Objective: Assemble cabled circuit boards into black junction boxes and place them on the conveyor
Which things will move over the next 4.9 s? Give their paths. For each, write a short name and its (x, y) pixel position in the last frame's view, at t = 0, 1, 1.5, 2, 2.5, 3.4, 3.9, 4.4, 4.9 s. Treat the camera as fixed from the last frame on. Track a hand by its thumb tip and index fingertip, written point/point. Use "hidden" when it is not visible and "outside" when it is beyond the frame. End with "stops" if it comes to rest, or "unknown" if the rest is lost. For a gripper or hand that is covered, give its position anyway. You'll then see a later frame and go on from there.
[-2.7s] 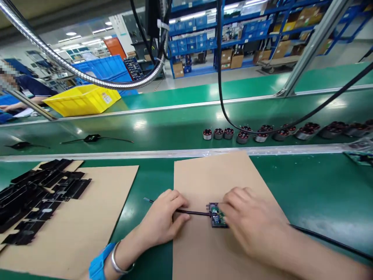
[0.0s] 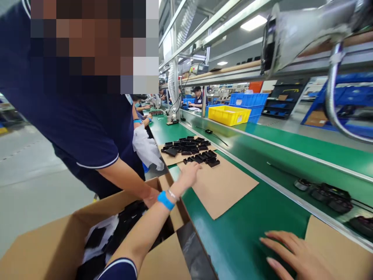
black junction box: hidden (210, 175) outside outside outside stops
black junction box: hidden (218, 170) outside outside outside stops
black junction box: hidden (227, 165) outside outside outside stops
black junction box: hidden (264, 206) outside outside stops
left hand: (203, 175)/(204, 171) (221, 170)/(223, 170) outside outside unknown
right hand: (262, 245)/(252, 228) (277, 201)/(274, 213) outside unknown

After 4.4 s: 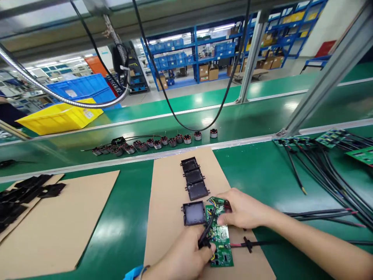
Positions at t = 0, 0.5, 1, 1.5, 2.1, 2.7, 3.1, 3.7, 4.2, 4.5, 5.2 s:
green cabled circuit board: (218, 206) (226, 216) (230, 214) (194, 199) (184, 180) (196, 193) (193, 192) (194, 190) (192, 190) (191, 190) (199, 188)
green cabled circuit board: (218, 222) (224, 232) (221, 224) (215, 222) stops
green cabled circuit board: (220, 239) (224, 243) (221, 234) (212, 227) stops
left hand: (215, 248)/(217, 242) (213, 252)/(217, 251) (210, 259)/(210, 237) (184, 209)/(188, 187) (189, 180)/(188, 180) (188, 200)/(192, 185) (184, 198)/(189, 185) (180, 192)/(185, 198) (180, 196)/(185, 200) (181, 195)/(186, 194) (191, 200)/(201, 199)
right hand: (222, 220)/(215, 213) (231, 255)/(228, 241) (231, 234)/(229, 224) (198, 201)/(209, 207) (196, 180)/(187, 179) (200, 189)/(199, 190) (196, 189)/(197, 190) (197, 192)/(198, 189) (193, 198)/(193, 202) (196, 192)/(196, 196) (213, 186)/(206, 191)

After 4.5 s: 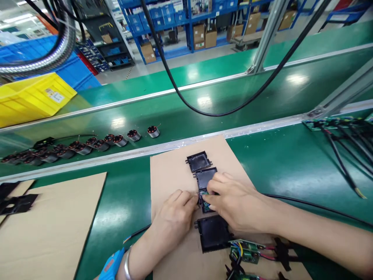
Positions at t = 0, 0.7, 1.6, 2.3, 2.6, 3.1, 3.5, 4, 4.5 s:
black junction box: (210, 202) (218, 196) (220, 196) (222, 199) (215, 201) (199, 121) (160, 128) stops
black junction box: (206, 179) (206, 179) (206, 179) (206, 179) (206, 179) (206, 179) (209, 173) (209, 197) (209, 197)
green cabled circuit board: (209, 202) (217, 195) (218, 193) (222, 199) (215, 203) (199, 121) (160, 128) stops
green cabled circuit board: (246, 247) (246, 247) (246, 247) (246, 247) (246, 247) (246, 247) (246, 247) (216, 209) (204, 191)
left hand: (192, 205)/(198, 201) (208, 214)/(222, 211) (206, 221)/(223, 198) (213, 217)/(224, 197) (188, 214)/(196, 200) (175, 129)/(176, 129) (203, 183)/(207, 173) (220, 215)/(218, 221) (201, 207)/(197, 194)
right hand: (216, 205)/(214, 208) (237, 193)/(227, 200) (235, 195)/(236, 203) (235, 194)/(232, 200) (244, 193)/(235, 187) (221, 110)/(220, 115) (264, 240)/(263, 227) (239, 203)/(225, 199) (213, 194)/(207, 192)

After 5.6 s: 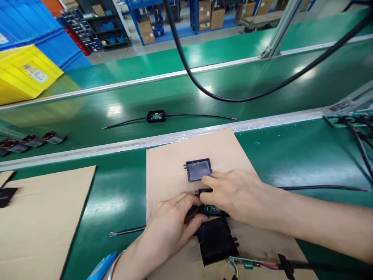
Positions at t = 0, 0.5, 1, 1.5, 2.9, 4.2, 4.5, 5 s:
black junction box: (209, 202) (215, 203) (218, 201) (217, 202) (218, 210) (227, 217) (232, 208) (230, 206)
green cabled circuit board: (211, 209) (208, 203) (210, 202) (211, 204) (212, 205) (222, 208) (225, 202) (223, 203)
left hand: (198, 217)/(201, 210) (194, 202)/(200, 202) (191, 197)/(200, 202) (196, 195)/(206, 199) (199, 208)/(201, 212) (203, 216)/(208, 213) (224, 231)/(232, 215) (222, 225)/(227, 220)
right hand: (214, 201)/(212, 206) (212, 203)/(211, 203) (217, 203)/(209, 201) (217, 204)/(213, 202) (216, 206)/(220, 206) (238, 224)/(224, 199) (233, 218)/(220, 191) (243, 218)/(232, 185)

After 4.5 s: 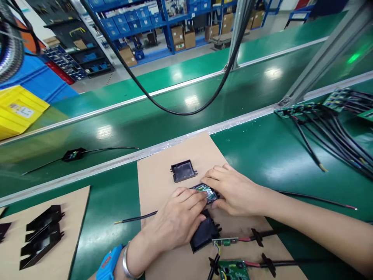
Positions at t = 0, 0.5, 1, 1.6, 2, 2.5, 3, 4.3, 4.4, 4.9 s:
black junction box: (205, 194) (204, 193) (201, 192) (197, 194) (193, 196) (197, 197) (202, 195) (197, 199) (197, 200) (195, 203)
green cabled circuit board: (206, 193) (204, 193) (199, 191) (197, 194) (193, 196) (196, 194) (201, 193) (194, 200) (194, 200) (195, 205)
left hand: (205, 216)/(211, 202) (203, 212)/(208, 207) (203, 204)/(210, 204) (200, 209)/(209, 209) (200, 209)/(207, 209) (198, 209)/(208, 206) (194, 212)/(209, 200) (187, 211)/(189, 199) (187, 211)/(190, 200) (184, 204)/(187, 204)
right hand: (214, 205)/(201, 185) (220, 202)/(208, 178) (224, 185)/(233, 196) (221, 189)/(222, 199) (222, 191)/(222, 201) (222, 201)/(224, 205) (219, 197)/(223, 207) (209, 197)/(206, 190) (208, 196)/(205, 189) (189, 198)/(190, 193)

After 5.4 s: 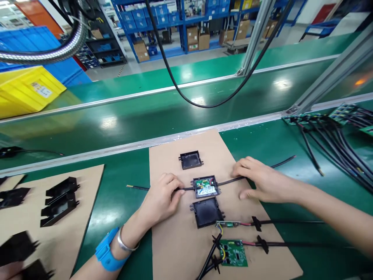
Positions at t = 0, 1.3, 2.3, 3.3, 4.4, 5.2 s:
black junction box: (205, 187) (155, 128) stops
green cabled circuit board: (205, 187) (155, 127) stops
green cabled circuit board: (227, 224) (211, 206) (204, 215) (203, 213) (210, 209) (211, 210)
left hand: (182, 192)/(184, 191) (207, 216)/(202, 226) (203, 229)/(199, 207) (187, 217)/(194, 218) (202, 231)/(211, 221) (204, 227)/(213, 222)
right hand: (238, 190)/(237, 181) (228, 196)/(232, 203) (211, 211)/(212, 213) (210, 208)/(210, 212) (241, 212)/(227, 200) (228, 206)/(238, 214)

